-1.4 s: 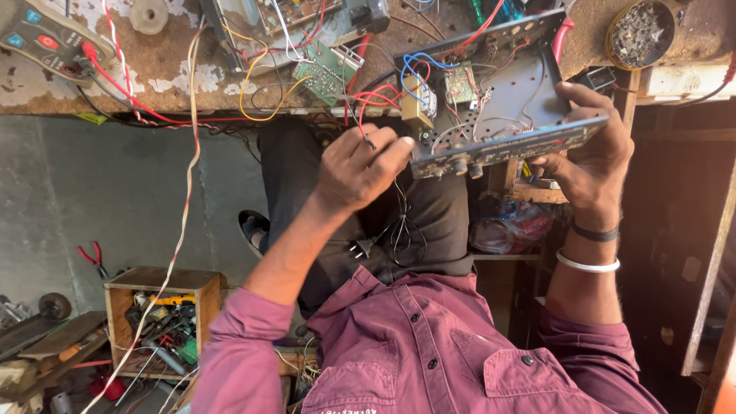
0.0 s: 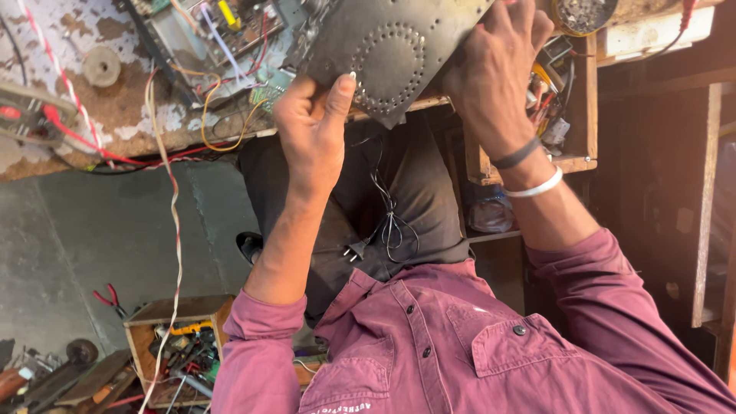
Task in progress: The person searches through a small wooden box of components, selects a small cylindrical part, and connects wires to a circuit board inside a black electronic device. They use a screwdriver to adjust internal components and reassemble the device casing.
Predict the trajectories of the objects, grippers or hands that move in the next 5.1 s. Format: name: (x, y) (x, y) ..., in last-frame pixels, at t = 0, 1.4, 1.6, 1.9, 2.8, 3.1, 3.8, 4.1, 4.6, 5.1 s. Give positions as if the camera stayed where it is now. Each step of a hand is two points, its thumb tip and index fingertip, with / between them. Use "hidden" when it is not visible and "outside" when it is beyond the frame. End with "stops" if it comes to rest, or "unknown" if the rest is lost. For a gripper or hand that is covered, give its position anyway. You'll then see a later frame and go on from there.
black amplifier chassis with knobs and wiring: (385, 48) (387, 61) (387, 63) (386, 73) (374, 83) (363, 72) (362, 72) (366, 72) (380, 72) (393, 69)
green-handled screwdriver: hidden (505, 124) (524, 114) (528, 106) (464, 86) (444, 115) (444, 115) (441, 118) (440, 133) (440, 135)
left hand: (348, 82)/(341, 96) (352, 72)/(347, 78) (351, 79)/(349, 68) (352, 82)/(350, 74) (364, 87)/(351, 75) (378, 95)/(362, 71) (377, 97)/(361, 72) (379, 103)/(367, 84) (387, 112)/(377, 94) (391, 116)/(384, 97)
right hand: (463, 54)/(461, 41) (514, 139)/(525, 133) (530, 133)/(539, 128) (529, 115)/(532, 101) (467, 98)/(488, 82) (447, 122)/(473, 99) (446, 121)/(467, 101) (438, 117)/(458, 113) (428, 140)/(450, 132) (424, 137)/(447, 134)

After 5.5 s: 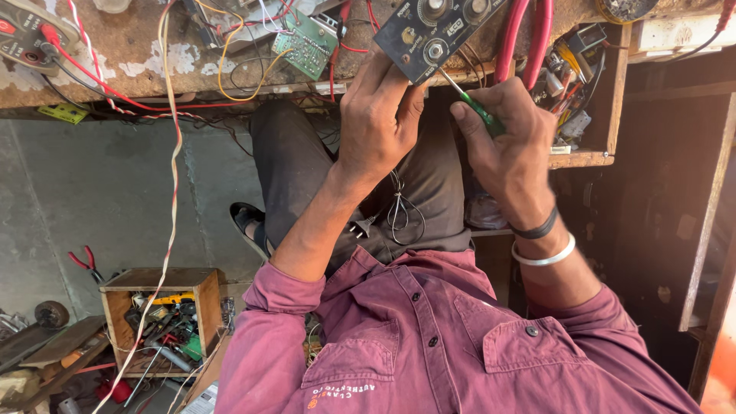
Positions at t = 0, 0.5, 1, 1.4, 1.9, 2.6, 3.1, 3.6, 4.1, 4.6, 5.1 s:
black amplifier chassis with knobs and wiring: (437, 29) (434, 27) (439, 28) (435, 25) (438, 28) outside (456, 5) (455, 7) (443, 15) outside (439, 16)
green-handled screwdriver: (471, 105) (464, 95) (475, 101) (475, 101) (466, 93) (462, 101) (466, 100) (464, 94) (465, 90) (483, 87) (471, 94)
right hand: (456, 102)/(476, 98) (459, 110)/(465, 105) (457, 96)/(475, 96) (459, 102)/(486, 99) (471, 95)/(476, 115) (460, 104)/(465, 109) (460, 114)/(467, 113) (466, 108)/(474, 102) (472, 105)/(478, 103) (475, 102)/(483, 91) (469, 101)/(473, 89)

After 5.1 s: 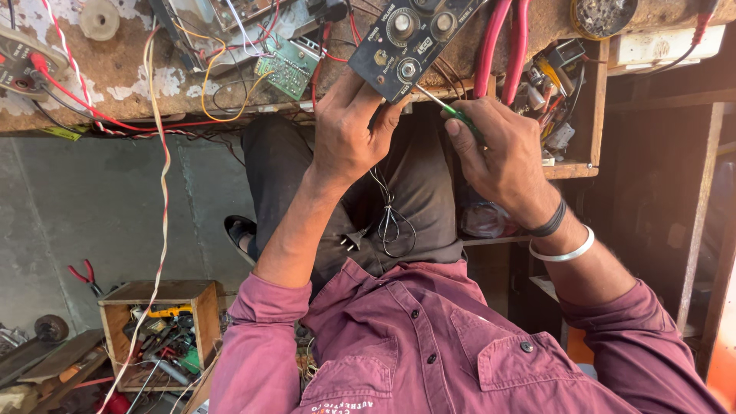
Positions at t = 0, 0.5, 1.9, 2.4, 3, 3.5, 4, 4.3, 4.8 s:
black amplifier chassis with knobs and wiring: (416, 37) (414, 39) (426, 47) (422, 50) (420, 51) (421, 53) (447, 60) (491, 67) (466, 79)
green-handled screwdriver: (453, 113) (453, 110) (454, 117) (458, 119) (458, 114) (460, 111) (504, 113) (548, 116) hidden
left hand: (406, 96)/(400, 78) (407, 95)/(399, 76) (408, 99)/(406, 80) (408, 100)/(404, 82) (409, 99)/(404, 84) (406, 100)/(404, 84) (418, 108)/(419, 85) (407, 114)/(417, 104) (383, 126)/(387, 110)
right hand: (451, 120)/(455, 108) (450, 119)/(456, 102) (465, 107)/(450, 130) (449, 124)/(461, 110) (449, 118)/(461, 104) (460, 117)/(466, 113) (513, 122)/(516, 130) (548, 122)/(573, 106) (533, 110)/(541, 70)

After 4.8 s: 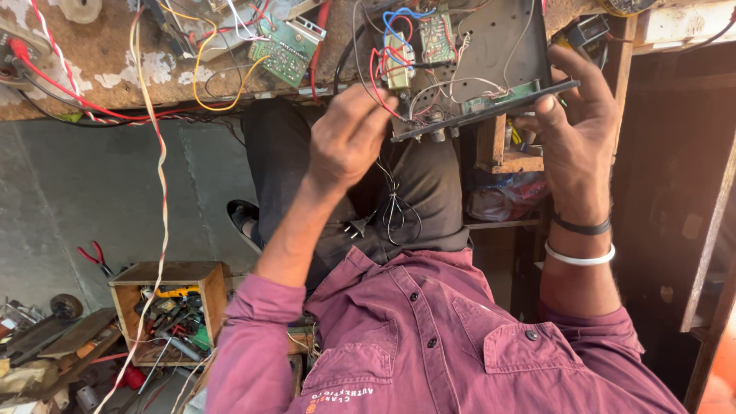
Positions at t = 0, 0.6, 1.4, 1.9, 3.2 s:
black amplifier chassis with knobs and wiring: (471, 67) (436, 73) (439, 68) (447, 72) (445, 80)
left hand: (384, 116)/(388, 100) (402, 108)/(409, 92) (390, 124)/(406, 90) (397, 123)/(404, 102) (396, 101)/(387, 88)
right hand: (541, 102)/(553, 55) (419, 141)/(457, 39) (463, 75)/(450, 71) (469, 78)/(461, 67) (470, 97)/(466, 72)

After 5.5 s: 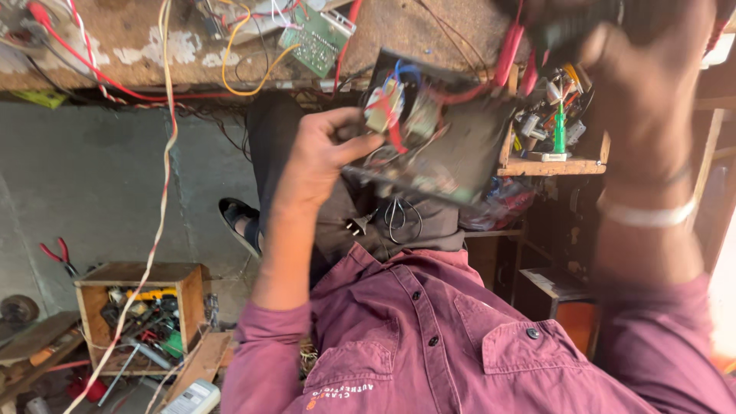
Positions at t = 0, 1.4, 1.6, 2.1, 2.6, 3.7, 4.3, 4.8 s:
black amplifier chassis with knobs and wiring: (435, 129) (372, 241) (372, 238) (403, 210) (398, 191) (385, 240) (397, 217) (406, 198)
black metal cover with round vent: (575, 21) (416, 215) (412, 219) (409, 252) (417, 235) (427, 224) (415, 214) (406, 232)
left hand: (377, 143)/(379, 129) (339, 177)/(367, 170) (357, 188)/(374, 172) (369, 218)/(379, 189) (375, 202)/(382, 180) (391, 199)/(390, 179) (355, 221)/(360, 198) (349, 222)/(343, 203)
right hand: (559, 50)/outside (451, 252)/(455, 254) (421, 273)/(443, 259) (449, 259)/(444, 248) (454, 213)/(442, 210) (451, 184)/(445, 174) (468, 209)/(472, 185) (460, 210)/(448, 181)

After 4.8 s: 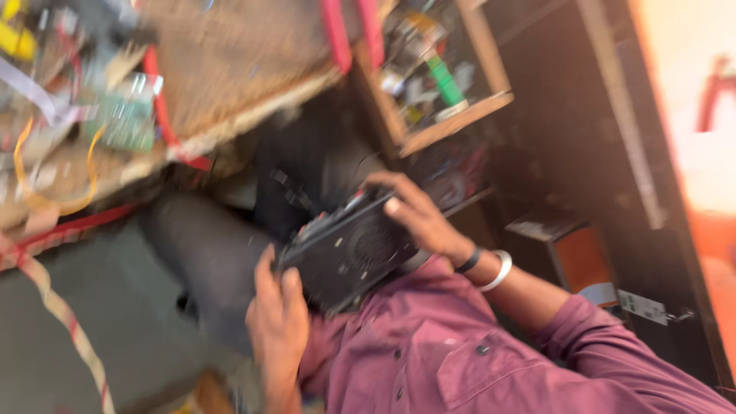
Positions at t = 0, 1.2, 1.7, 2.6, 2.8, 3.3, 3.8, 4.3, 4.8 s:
black amplifier chassis with knobs and wiring: (333, 219) (339, 212) (341, 221) (342, 209) (340, 212) (354, 212) (373, 234) (399, 265) (401, 265)
black metal cover with round vent: (351, 253) (357, 245) (367, 258) (366, 243) (362, 246) (376, 247) (393, 267) (420, 289) (419, 283)
left hand: (287, 272)/(277, 254) (287, 249)/(282, 228) (303, 266)/(286, 236) (311, 248)/(293, 234) (313, 251)/(295, 234) (289, 281)/(287, 237) (326, 308)/(324, 266) (355, 319)/(319, 297) (354, 316)/(316, 295)
right hand: (388, 205)/(368, 180) (395, 209)/(390, 189) (408, 229)/(397, 203) (400, 211)/(387, 197) (394, 212)/(396, 173) (412, 191)/(398, 166) (437, 202)/(417, 181) (460, 217)/(445, 207) (448, 218)/(438, 204)

